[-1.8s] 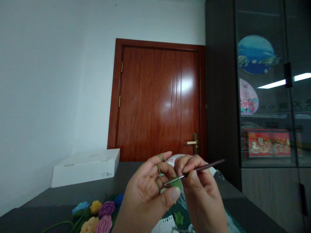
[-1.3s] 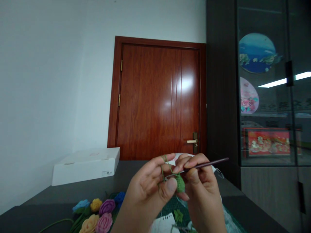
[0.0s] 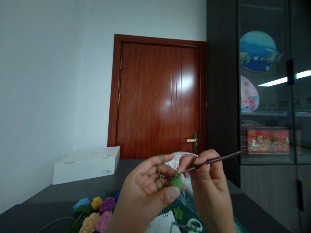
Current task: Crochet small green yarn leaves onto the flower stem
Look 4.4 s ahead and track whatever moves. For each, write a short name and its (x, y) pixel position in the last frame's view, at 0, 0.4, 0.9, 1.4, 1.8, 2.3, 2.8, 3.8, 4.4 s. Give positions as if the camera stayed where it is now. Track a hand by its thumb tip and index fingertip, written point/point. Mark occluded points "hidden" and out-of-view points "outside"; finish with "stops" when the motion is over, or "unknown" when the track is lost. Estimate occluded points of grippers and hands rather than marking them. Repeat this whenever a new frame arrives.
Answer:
crochet hook with dark red handle: (208, 162) (209, 161) (210, 161) (213, 163) (213, 163) (214, 163) (232, 175) (239, 201) (233, 176)
left hand: (185, 188)/(173, 159) (184, 190)/(173, 159) (186, 190)/(173, 160) (185, 188)/(172, 159) (184, 189)/(173, 158) (188, 193)/(176, 163) (186, 195)/(178, 168) unknown
right hand: (203, 162)/(198, 166) (203, 161)/(198, 165) (207, 162)/(202, 167) (207, 164)/(202, 168) (206, 162)/(201, 167) (214, 167)/(207, 171) (223, 186)/(214, 182) (228, 203)/(219, 193) (219, 177)/(216, 177)

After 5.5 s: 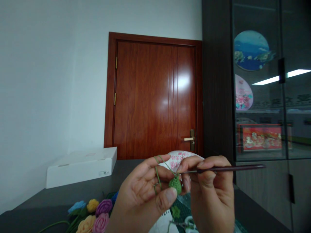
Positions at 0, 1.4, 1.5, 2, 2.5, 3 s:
crochet hook with dark red handle: (220, 169) (210, 164) (211, 164) (228, 173) (237, 179) (232, 176)
left hand: (179, 189)/(168, 159) (182, 190)/(173, 161) (183, 191)/(173, 162) stops
right hand: (207, 170)/(206, 171) (206, 164)/(202, 168) (207, 164)/(202, 168) (215, 178)/(209, 178) (213, 182)/(208, 182) (214, 179)/(208, 179)

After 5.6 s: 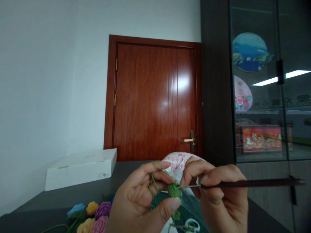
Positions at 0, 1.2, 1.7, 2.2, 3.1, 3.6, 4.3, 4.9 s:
crochet hook with dark red handle: (236, 184) (214, 210) (195, 207) (185, 197) (193, 169) (205, 172) (179, 178) (206, 167)
small green crocheted yarn piece: (174, 191) hidden hidden hidden (170, 182) (171, 181) (171, 178) (174, 192)
right hand: (214, 192)/(209, 188) (203, 209)/(209, 206) (198, 215)/(192, 212) (189, 199)/(181, 202) (184, 162)/(187, 171) (187, 166)/(191, 175) (180, 183)/(179, 189) (206, 165)/(201, 171)

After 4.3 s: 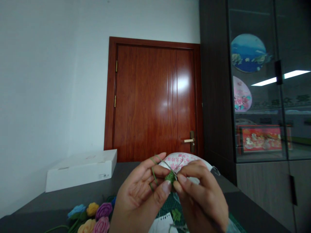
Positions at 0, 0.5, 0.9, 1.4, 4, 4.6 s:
crochet hook with dark red handle: (178, 178) (204, 167) (196, 170) (194, 165) (216, 182) (197, 200)
small green crocheted yarn piece: (170, 178) (173, 192) (171, 186) (168, 183) (173, 189) (172, 188)
left hand: (173, 181)/(162, 156) (172, 193)/(175, 163) (178, 189)/(168, 162) (179, 186)/(166, 164) (177, 191)/(176, 172) (179, 193)/(175, 169)
right hand: (179, 183)/(178, 188) (204, 165)/(199, 171) (187, 170)/(184, 174) (185, 166)/(183, 170) (215, 188)/(208, 186) (202, 203)/(177, 186)

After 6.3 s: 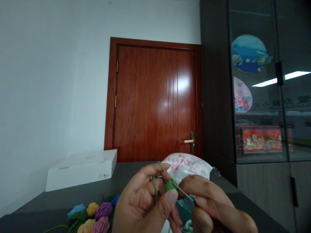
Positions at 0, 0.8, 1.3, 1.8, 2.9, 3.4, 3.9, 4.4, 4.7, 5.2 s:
crochet hook with dark red handle: (195, 203) (185, 205) (185, 199) (183, 202) (211, 173) (214, 175) (191, 166) (188, 168) (176, 183) (208, 172)
small green crocheted yarn piece: hidden (173, 186) (172, 183) (170, 181) (168, 182) (167, 183) (167, 184) (166, 177) (170, 180) (173, 190)
right hand: (196, 210)/(199, 205) (194, 211)/(182, 197) (184, 203)/(184, 201) (183, 201)/(177, 211) (201, 170)/(196, 177) (198, 170)/(195, 177) (189, 161)/(186, 173) (182, 161)/(180, 174) (176, 187)/(177, 189) (208, 170)/(203, 176)

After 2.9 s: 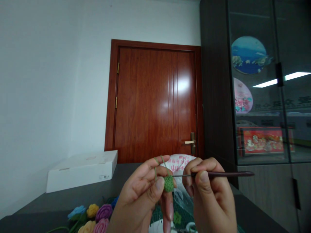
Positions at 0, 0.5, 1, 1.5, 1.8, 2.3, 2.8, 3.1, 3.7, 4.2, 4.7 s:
crochet hook with dark red handle: (212, 174) (215, 175) (192, 167) (189, 169) (177, 183) (208, 172) (197, 171) (192, 166) (194, 168) (196, 166) (203, 165)
small green crocheted yarn piece: (169, 183) (168, 184) (168, 185) (167, 178) (171, 181) (175, 191) (173, 183) (178, 184) (175, 185) stops
left hand: (166, 176)/(168, 158) (162, 174)/(170, 159) (166, 176)/(171, 161) (168, 180)/(167, 159) (175, 185)/(168, 163) (175, 188)/(180, 172) (181, 187)/(170, 167) (178, 181)/(177, 165) (183, 190)/(171, 167) (181, 190)/(168, 169) (180, 190)/(169, 171)
right hand: (202, 171)/(197, 178) (199, 171)/(196, 178) (190, 162)/(187, 174) (183, 162)/(181, 175) (177, 188)/(178, 190) (209, 171)/(204, 177) (188, 172)/(185, 174) (191, 165)/(187, 169) (192, 167)/(187, 171) (197, 166)/(190, 169) (202, 165)/(194, 170)

